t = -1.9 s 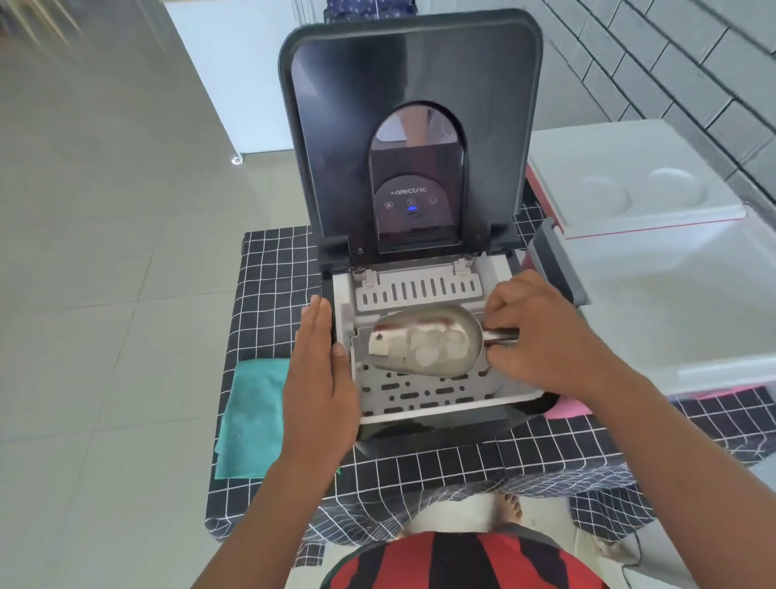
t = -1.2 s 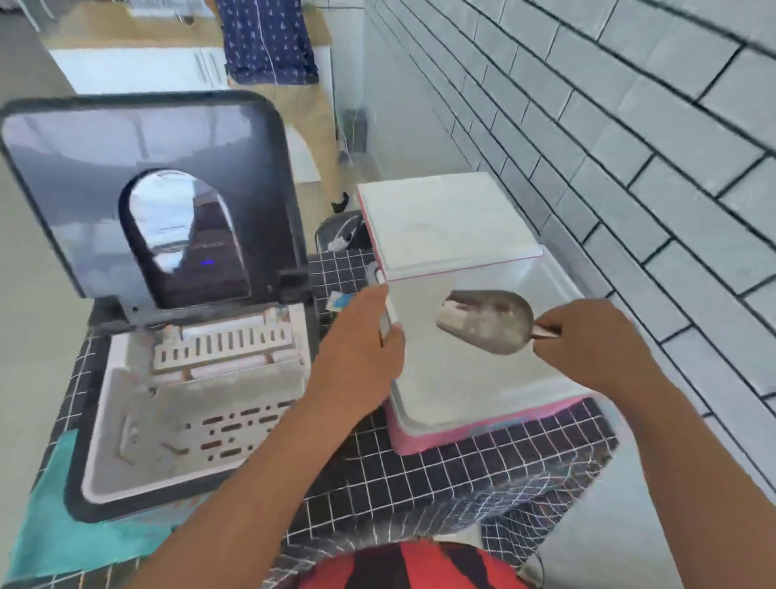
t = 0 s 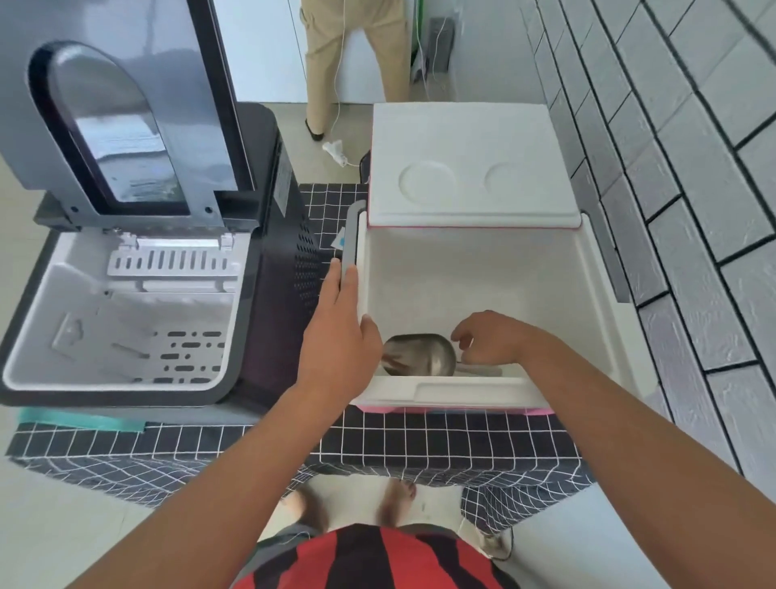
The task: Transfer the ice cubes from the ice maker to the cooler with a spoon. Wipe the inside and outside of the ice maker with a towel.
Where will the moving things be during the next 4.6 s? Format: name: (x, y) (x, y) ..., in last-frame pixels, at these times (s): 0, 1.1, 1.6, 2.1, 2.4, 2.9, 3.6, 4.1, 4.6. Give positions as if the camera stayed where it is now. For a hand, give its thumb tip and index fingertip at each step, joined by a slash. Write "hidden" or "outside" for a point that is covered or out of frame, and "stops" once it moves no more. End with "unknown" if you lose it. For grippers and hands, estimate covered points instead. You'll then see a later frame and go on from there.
metal ice scoop: (421, 356) hidden hidden hidden hidden hidden (399, 362) stops
teal towel: (79, 420) (79, 420) (125, 374) outside outside (224, 429) (242, 347) (244, 323) (249, 306)
left hand: (366, 315)/(348, 262) outside (78, 355)/(79, 343) outside outside (168, 356)/(174, 340) (150, 392)/(171, 372) (155, 385)/(179, 372) (157, 391)/(174, 372)
right hand: (466, 352)/(451, 338) outside (124, 344)/(146, 309) outside outside (213, 349)/(214, 349) (219, 315)/(226, 316) (208, 331)/(248, 280) (218, 345)/(208, 334)

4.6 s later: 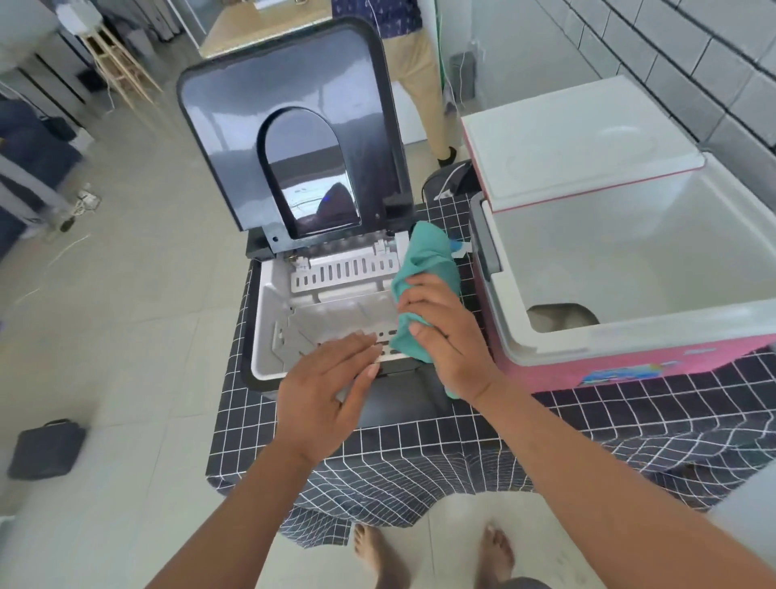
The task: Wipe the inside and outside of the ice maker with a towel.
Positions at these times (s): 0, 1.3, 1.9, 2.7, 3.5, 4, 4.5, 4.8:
teal towel: (424, 285) (424, 275) (424, 333) (380, 375) (278, 429) (297, 417) (250, 406) (236, 398)
left hand: (372, 363)/(379, 348) (377, 369)/(379, 351) (295, 385)/(291, 361) (265, 395)/(269, 368) (267, 394)/(267, 376) (317, 406)/(292, 367) (248, 402)/(239, 381) (250, 351)/(248, 330)
right hand: (410, 320)/(397, 314) (404, 270)/(392, 266) (392, 340)/(397, 335) (366, 376)/(387, 345) (306, 384)/(309, 379) (350, 381)/(340, 369) (310, 390)/(285, 381) (284, 381)/(258, 368)

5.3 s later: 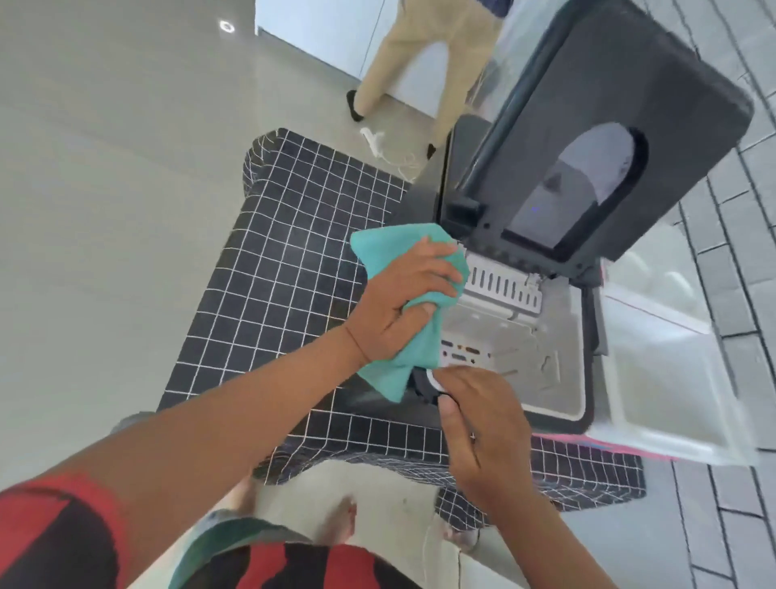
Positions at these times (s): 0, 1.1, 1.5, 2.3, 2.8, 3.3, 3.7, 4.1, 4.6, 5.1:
teal towel: (405, 298) (403, 318) (417, 404) (519, 454) (553, 445) (565, 411) (563, 379) (605, 490) (602, 506) (429, 434)
left hand: (436, 295)/(449, 290) (433, 303)/(449, 308) (452, 389)/(453, 375) (521, 429)/(524, 406) (567, 426)/(585, 415) (545, 432)/(558, 417) (546, 434)/(566, 416) (587, 440)/(579, 422) (625, 476)/(589, 442) (450, 390)/(429, 387)
right hand: (448, 394)/(434, 369) (464, 421)/(461, 376) (542, 427)/(547, 389) (590, 430)/(588, 426) (566, 426)/(572, 393) (598, 360)/(586, 333) (599, 332)/(577, 314) (626, 419)/(641, 459) (658, 427)/(628, 423) (545, 301)/(524, 309)

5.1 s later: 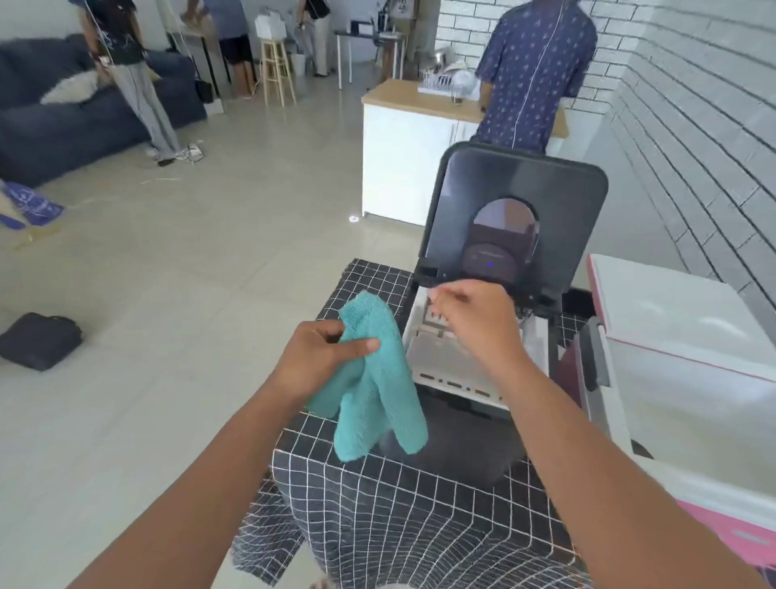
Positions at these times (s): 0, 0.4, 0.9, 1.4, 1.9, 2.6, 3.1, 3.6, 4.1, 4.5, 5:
teal towel: (370, 379) (323, 274) (313, 250) (408, 324) (511, 315) (512, 336) (514, 295) (483, 344) (460, 317) (454, 282) (472, 340)
black ice maker lid: (509, 228) (501, 226) (486, 259) (489, 339) (478, 337) stops
left hand: (379, 347)/(370, 348) (341, 240)/(345, 258) (350, 206)/(357, 224) (457, 281)/(427, 291) (460, 276)/(458, 298) (446, 291)/(439, 264) (445, 292)/(438, 265) (432, 287)/(433, 277) (486, 346)/(458, 276) (460, 291)/(464, 247) (486, 351)/(463, 294)
right hand: (433, 290)/(426, 298) (483, 177)/(522, 146) (487, 226)/(491, 234) (449, 391)/(472, 373) (477, 320)/(500, 293) (495, 346)/(516, 312) (510, 297)/(525, 276) (471, 348)/(466, 312) (509, 329)/(511, 299) (508, 316)/(519, 283) (519, 314)/(530, 291)

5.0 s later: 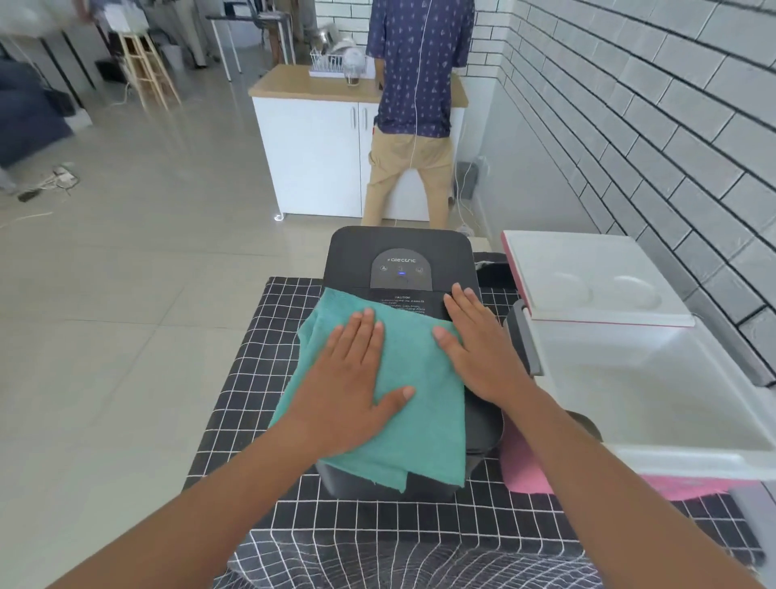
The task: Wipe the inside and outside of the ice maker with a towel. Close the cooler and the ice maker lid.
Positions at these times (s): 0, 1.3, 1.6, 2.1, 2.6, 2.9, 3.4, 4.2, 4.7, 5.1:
teal towel: (382, 389) (407, 417) (403, 423) (196, 459) (221, 459) (246, 424) (252, 412) stops
pink cooler lid with white underside: (592, 277) (592, 277) (592, 277) (592, 277) (592, 277) (592, 277) (592, 277) (571, 280) (561, 282) (610, 258)
left hand: (408, 385)/(374, 318) (394, 373)/(366, 316) (378, 376)/(363, 364) (157, 398)/(159, 399) (210, 404)/(205, 414) (238, 368)/(242, 363) (249, 260)/(254, 266) (578, 274)/(544, 255) (568, 251)/(529, 251) (623, 182)/(585, 144)
right hand: (439, 326)/(447, 295) (456, 369)/(456, 352) (431, 360)/(435, 358) (221, 386)/(219, 391) (253, 401)/(253, 398) (274, 368)/(287, 355) (275, 272)/(285, 252) (631, 280)/(652, 254) (607, 298)/(621, 269) (656, 234)/(696, 184)

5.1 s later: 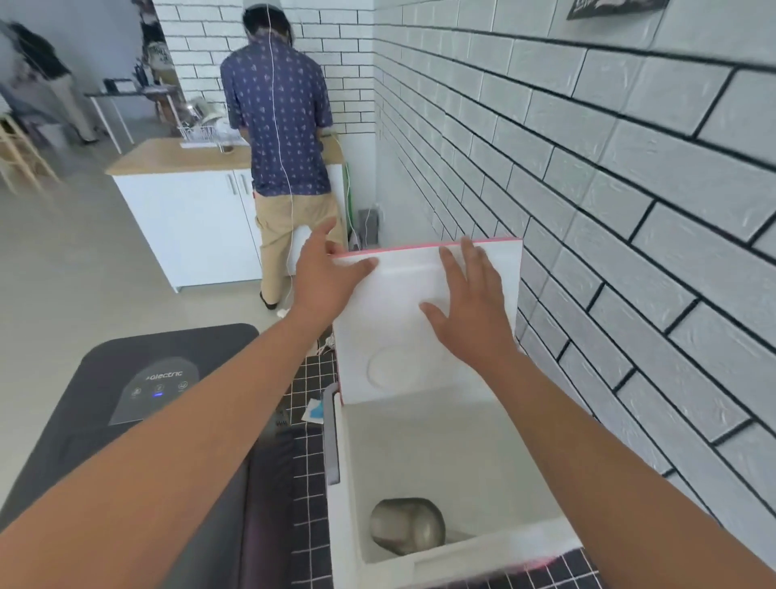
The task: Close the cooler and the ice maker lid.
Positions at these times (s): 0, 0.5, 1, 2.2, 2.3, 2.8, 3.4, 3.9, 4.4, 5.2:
pink cooler lid with white underside: (424, 318) (445, 340) (463, 436) (449, 469) (452, 464) (454, 474) (454, 474) (464, 497) outside hidden
pink and white cooler: (443, 486) (443, 486) (443, 486) (443, 486) (443, 486) (457, 480) (468, 511) (439, 553) outside hidden
left hand: (375, 259)/(338, 223) (384, 336)/(379, 304) (402, 531)/(430, 473) (432, 420)/(392, 383) (436, 410)/(388, 366) (421, 401)/(402, 359) (422, 407)/(440, 371) (437, 417)/(479, 386) outside unknown
right hand: (425, 303)/(448, 250) (444, 333)/(469, 286) (472, 519)/(477, 455) (463, 440)/(463, 389) (454, 419)/(453, 362) (448, 401)/(437, 351) (477, 400)/(465, 372) (517, 442)/(519, 393) outside unknown

